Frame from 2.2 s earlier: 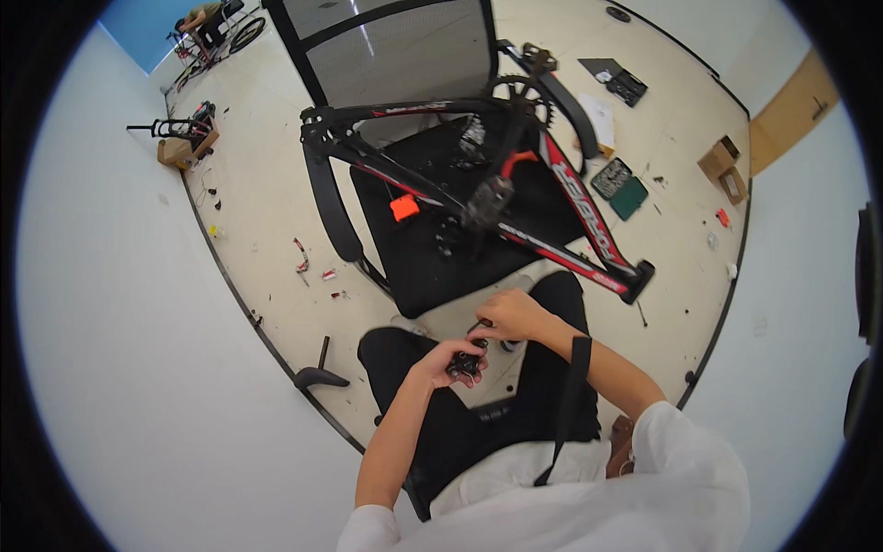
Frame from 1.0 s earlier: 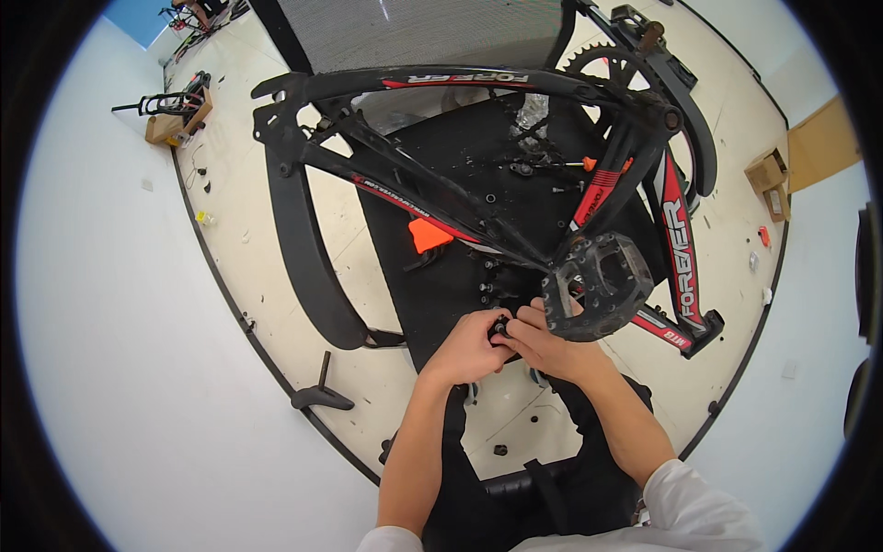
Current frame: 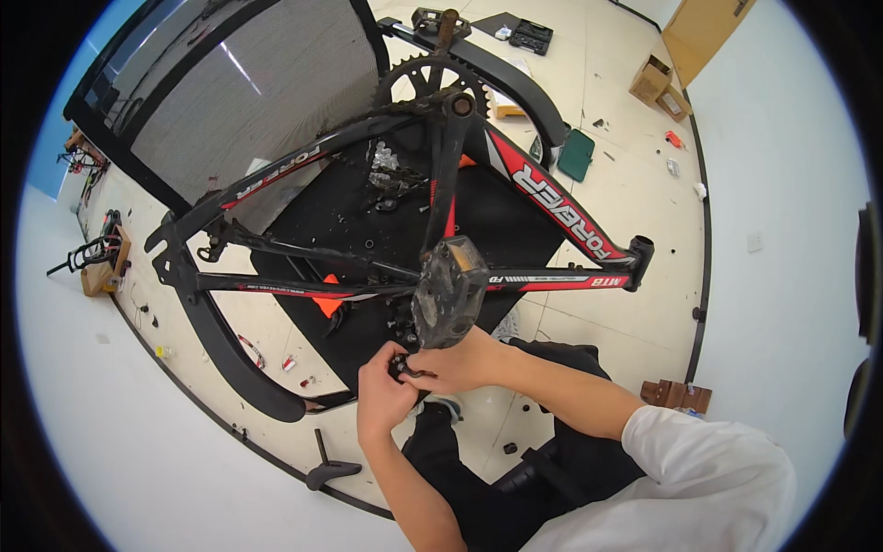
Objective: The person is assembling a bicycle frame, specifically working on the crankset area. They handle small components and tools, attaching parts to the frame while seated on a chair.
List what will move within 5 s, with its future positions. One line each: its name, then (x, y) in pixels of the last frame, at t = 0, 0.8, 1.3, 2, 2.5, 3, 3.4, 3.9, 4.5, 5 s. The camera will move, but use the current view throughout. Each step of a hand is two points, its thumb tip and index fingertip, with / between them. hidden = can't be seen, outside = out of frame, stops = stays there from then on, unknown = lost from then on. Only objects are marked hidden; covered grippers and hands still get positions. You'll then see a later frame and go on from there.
black disc brake caliper: (400, 367) (406, 392) (416, 341) (406, 356) (403, 339) (372, 339) (422, 318) (424, 310) (391, 312) (381, 332)
black L-shaped hex key: (424, 374) (423, 356) (418, 325) (411, 276) hidden hidden hidden hidden hidden (406, 324)
left hand: (413, 376)/(411, 363) (424, 384)/(431, 353) (430, 332)/(438, 327) (417, 352)/(397, 344) (404, 327)/(394, 328) (383, 328)/(359, 325) (410, 325)/(392, 327) (411, 320)/(404, 324) (388, 318)/(392, 319) (353, 319)/(368, 317)
right hand: (413, 383)/(438, 371) (412, 364)/(430, 359) (419, 309)/(428, 312) (405, 282)/(412, 255) (414, 273)/(413, 254) (410, 326)/(409, 311) (431, 328)/(423, 293) (424, 317)/(423, 297) (408, 331)/(402, 314) (400, 353)/(388, 322)

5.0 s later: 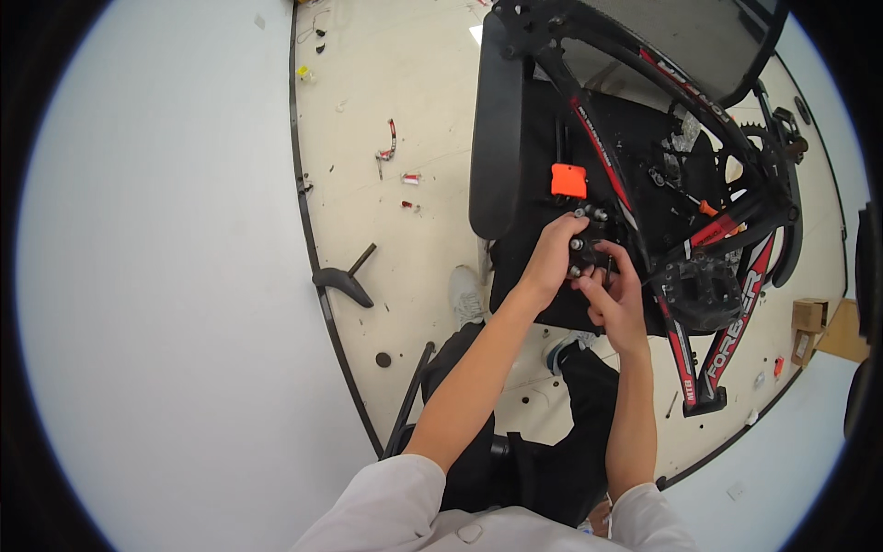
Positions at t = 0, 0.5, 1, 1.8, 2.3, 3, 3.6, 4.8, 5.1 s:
black disc brake caliper: (586, 251) (573, 236) (536, 232) (527, 269) (549, 291) (549, 299) (536, 300) (544, 290) (539, 284)
black L-shaped hex key: (608, 268) (608, 255) (602, 253) (587, 256) (581, 278) (593, 268) (584, 279) (582, 271) (577, 271)
left hand: (582, 220)/(588, 231) (582, 226)/(578, 225) (540, 194)/(547, 217) (536, 254)/(540, 255) (552, 285)/(552, 288) (560, 286)/(556, 289) (548, 278)/(545, 298) (546, 286)/(543, 284) (541, 293)/(530, 286)
right hand: (583, 280)/(593, 250) (611, 254)/(592, 255) (613, 241)/(598, 261) (600, 224)/(594, 250) (613, 229)/(609, 249) (612, 232)/(608, 254) (612, 227)/(607, 252) (614, 224)/(602, 252) (607, 222)/(590, 252)

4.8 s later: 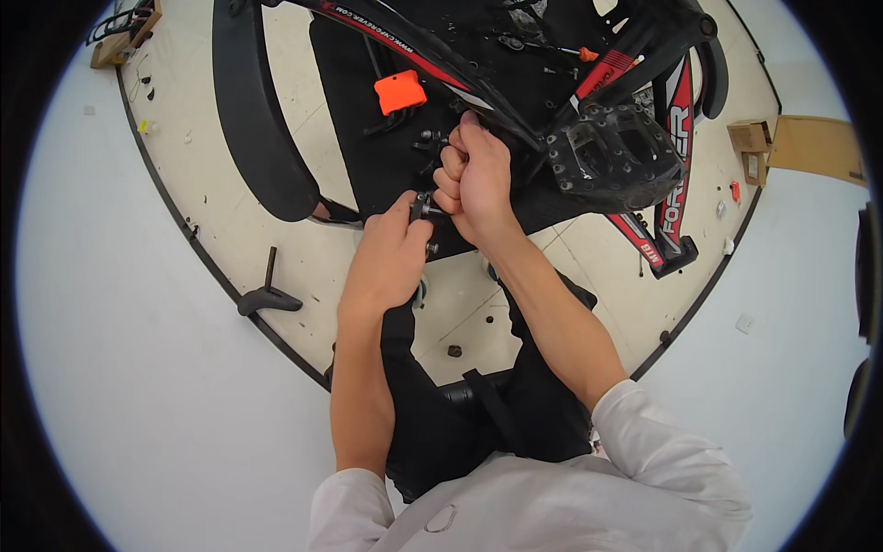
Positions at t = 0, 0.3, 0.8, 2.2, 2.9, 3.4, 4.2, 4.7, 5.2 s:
black disc brake caliper: (424, 221) (416, 217) (426, 226) (422, 242) (438, 228) (426, 262) (420, 205) (400, 188) (378, 170)
black L-shaped hex key: (453, 182) (445, 185) (454, 178) (454, 147) (469, 157) (410, 193) (468, 144) (445, 151) (422, 159)
left hand: (421, 218)/(422, 214) (420, 227)/(409, 222) (428, 218)/(424, 222) (422, 189)/(447, 215) (419, 183)/(439, 213) (426, 196)/(442, 215) (428, 185)/(430, 194) (404, 175)/(413, 178) (350, 126)/(388, 121)
right hand: (469, 112)/(468, 151) (458, 115)/(452, 157) (456, 127)/(454, 167) (458, 107)/(449, 152) (479, 116)/(462, 156) (415, 179)/(428, 188) (476, 104)/(469, 161) (396, 241)/(394, 208) (459, 202)/(450, 175)

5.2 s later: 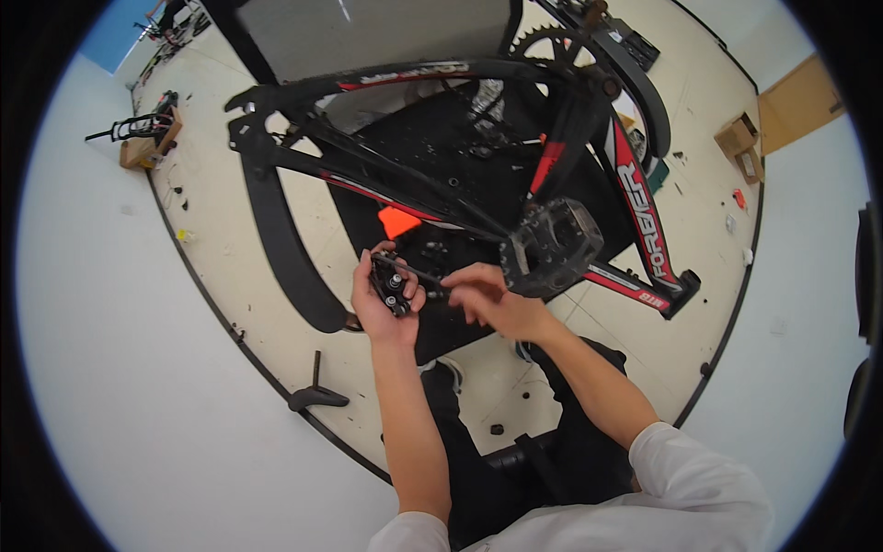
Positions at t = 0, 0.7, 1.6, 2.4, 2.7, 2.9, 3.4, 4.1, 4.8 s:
black disc brake caliper: (390, 286) (455, 327) (416, 342) (401, 332) (419, 341) (423, 332) (404, 330) (401, 320) (405, 317)
black L-shaped hex key: (421, 273) (477, 326) (427, 269) (439, 288) (435, 273) (405, 351) (438, 290) (424, 299) (425, 296)
left hand: (363, 254)/(391, 246) (457, 293)/(463, 295) (417, 312)/(435, 315) (385, 307)/(419, 298) (418, 313)/(440, 312) (413, 290)/(435, 291) (394, 305)/(424, 297) (383, 288)/(413, 282) (388, 286)/(415, 280)
right hand: (455, 302)/(445, 282) (497, 331)/(481, 329) (434, 300)/(428, 290) (449, 301)/(437, 289) (441, 306)/(428, 290) (443, 332)/(413, 321) (457, 307)/(436, 292) (449, 316)/(430, 309) (440, 325)/(418, 307)

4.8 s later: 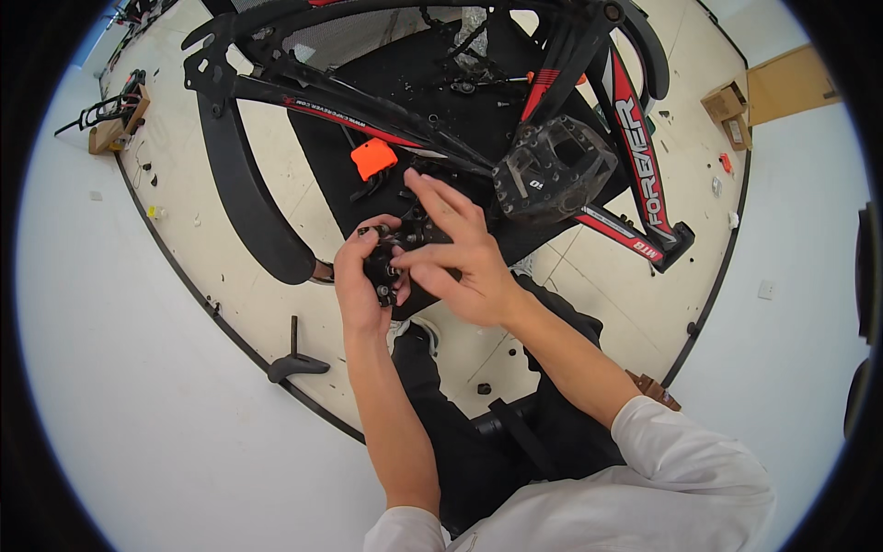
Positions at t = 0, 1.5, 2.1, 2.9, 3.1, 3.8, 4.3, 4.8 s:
black disc brake caliper: (384, 265) (342, 265) hidden hidden hidden hidden (337, 234) (339, 248)
black L-shaped hex key: (406, 237) (385, 243) hidden hidden hidden hidden hidden hidden
left hand: (363, 231)/(393, 223) (316, 237)/(347, 219) (362, 216)/(385, 216) (345, 210)/(369, 219) (310, 216)/(333, 225) (303, 222)/(328, 220) (318, 223)/(342, 222) (319, 214)/(342, 208)
right hand: (425, 270)/(398, 252) (399, 256)/(395, 267) (388, 256)/(390, 239) (370, 275)/(344, 240) (386, 258)/(377, 232) (380, 288)/(366, 278) (387, 300)/(366, 294) (404, 290)/(395, 292)

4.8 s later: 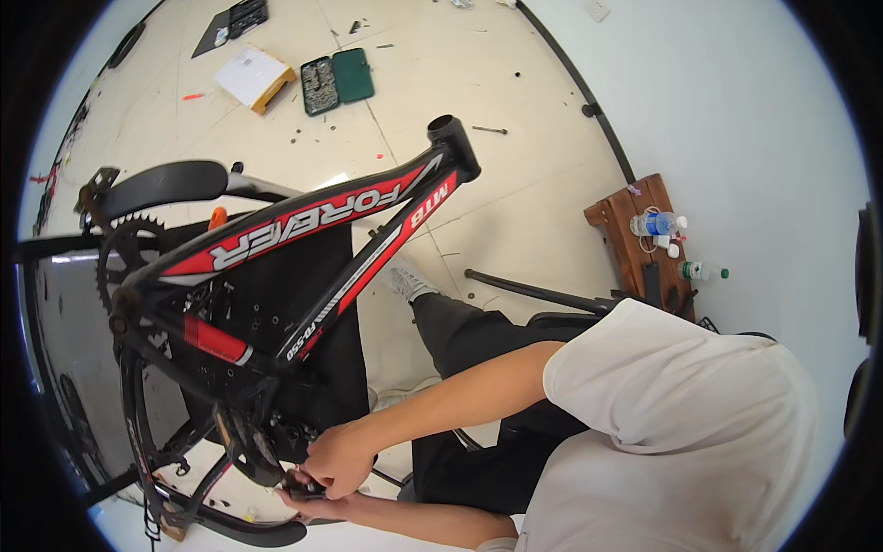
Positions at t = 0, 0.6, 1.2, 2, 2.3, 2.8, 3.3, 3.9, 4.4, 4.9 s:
black disc brake caliper: (304, 486) (330, 482) (329, 469) (345, 468) (343, 474) (323, 469) (353, 451) (320, 464) (325, 449) (326, 451)
black L-shaped hex key: hidden (303, 468) (327, 490) (301, 448) (309, 441) (273, 457) (281, 429) (329, 470) (299, 413) (290, 411)
left hand: (277, 490)/(279, 470) (295, 483)/(302, 464) (286, 460)/(301, 449) (321, 455)/(341, 451) (319, 458)/(339, 458) (305, 458)/(314, 451) (324, 439)/(340, 429) (288, 473)/(293, 448) (309, 459)/(303, 447) (309, 463)/(303, 451)
right hand: (335, 488)/(340, 483) (310, 468)/(302, 458) (341, 482)/(331, 485) (339, 458)/(300, 461) (341, 456)/(308, 449) (302, 459)/(257, 435) (275, 438)/(315, 442) (315, 477)/(315, 473) (287, 432)/(297, 443) (284, 431)/(305, 446)

